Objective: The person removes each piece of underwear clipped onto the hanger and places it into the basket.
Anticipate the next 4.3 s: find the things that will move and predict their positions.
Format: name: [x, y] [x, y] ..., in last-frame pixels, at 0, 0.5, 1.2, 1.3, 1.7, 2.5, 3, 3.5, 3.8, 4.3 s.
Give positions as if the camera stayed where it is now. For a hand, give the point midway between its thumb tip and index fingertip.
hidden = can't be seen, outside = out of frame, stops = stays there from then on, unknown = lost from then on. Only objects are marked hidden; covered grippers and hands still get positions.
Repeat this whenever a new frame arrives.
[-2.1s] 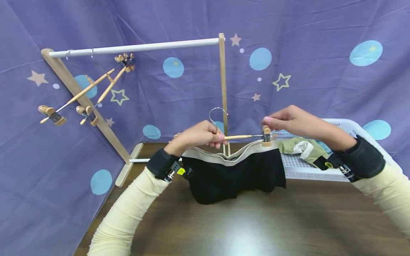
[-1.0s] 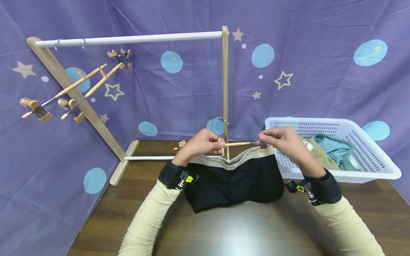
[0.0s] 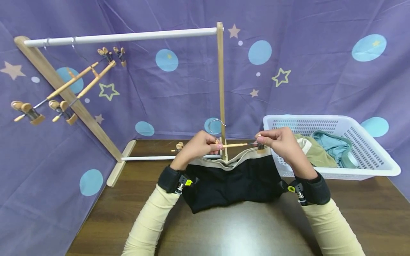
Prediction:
wooden clip hanger: [222, 146] [223, 146] [222, 145] [222, 145] [222, 145] [223, 144] [223, 146] [222, 151] [223, 159] [224, 165]
left hand: [216, 150] [217, 149] [217, 148] [217, 148] [217, 148] [218, 148] [218, 149] [219, 155] [220, 164] [221, 170]

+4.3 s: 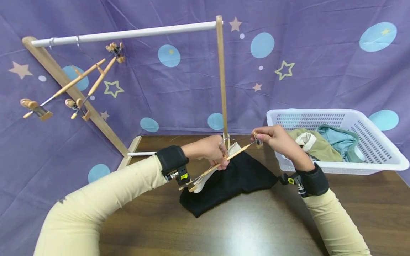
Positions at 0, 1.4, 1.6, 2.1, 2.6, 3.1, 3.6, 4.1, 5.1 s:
wooden clip hanger: [226, 160] [234, 166] [234, 163] stops
black underwear with cream waistband: [227, 180] [234, 192] [234, 191] [233, 192] [233, 195] stops
left hand: [223, 165] [233, 171] [232, 169] [229, 161] [232, 160] stops
right hand: [248, 136] [247, 127] [251, 124] [230, 165] [211, 191] stops

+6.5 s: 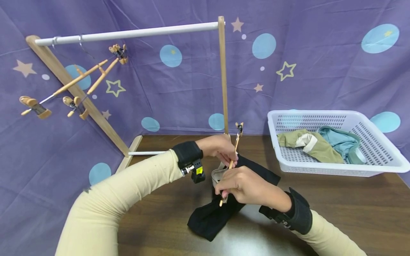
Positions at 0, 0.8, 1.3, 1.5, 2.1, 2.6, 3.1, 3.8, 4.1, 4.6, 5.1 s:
wooden clip hanger: [233, 159] [235, 156] [236, 157] [236, 156] [237, 156] [236, 156] [233, 148] [227, 151] [226, 151] stops
left hand: [232, 161] [235, 159] [237, 158] [236, 157] [236, 159] [236, 157] [233, 150] [230, 146] [228, 147] [225, 148] [225, 149]
right hand: [214, 191] [212, 188] [214, 187] [214, 186] [213, 186] [214, 187] [229, 164] [234, 167] [229, 176] [226, 186] [226, 191]

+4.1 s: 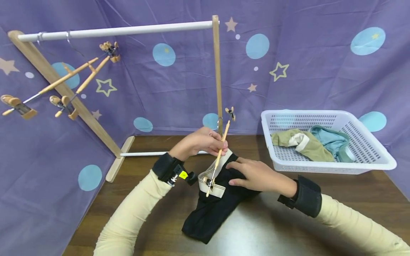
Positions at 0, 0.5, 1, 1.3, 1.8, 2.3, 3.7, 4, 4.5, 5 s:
black underwear with cream waistband: [227, 192] [227, 192] [227, 192] [224, 191] [219, 191] [226, 189] [299, 102] [306, 107] [302, 127] [298, 137]
right hand: [224, 176] [221, 187] [220, 191] [219, 189] [225, 188] [228, 175] [306, 73] [313, 81] [304, 103] [295, 120]

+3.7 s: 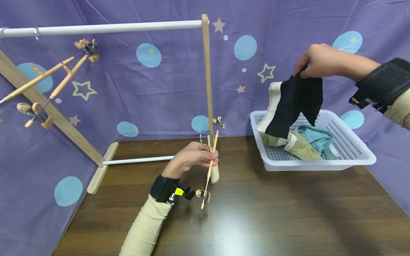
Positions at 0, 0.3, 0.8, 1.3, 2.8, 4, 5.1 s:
wooden clip hanger: [212, 159] [213, 159] [213, 159] [213, 159] [213, 161] [213, 147] hidden
black underwear with cream waistband: [290, 104] [297, 108] [293, 128] [288, 138] [286, 149] [289, 148] [289, 148]
right hand: [294, 74] [300, 82] [292, 104] [284, 120] [276, 142] [259, 111] unknown

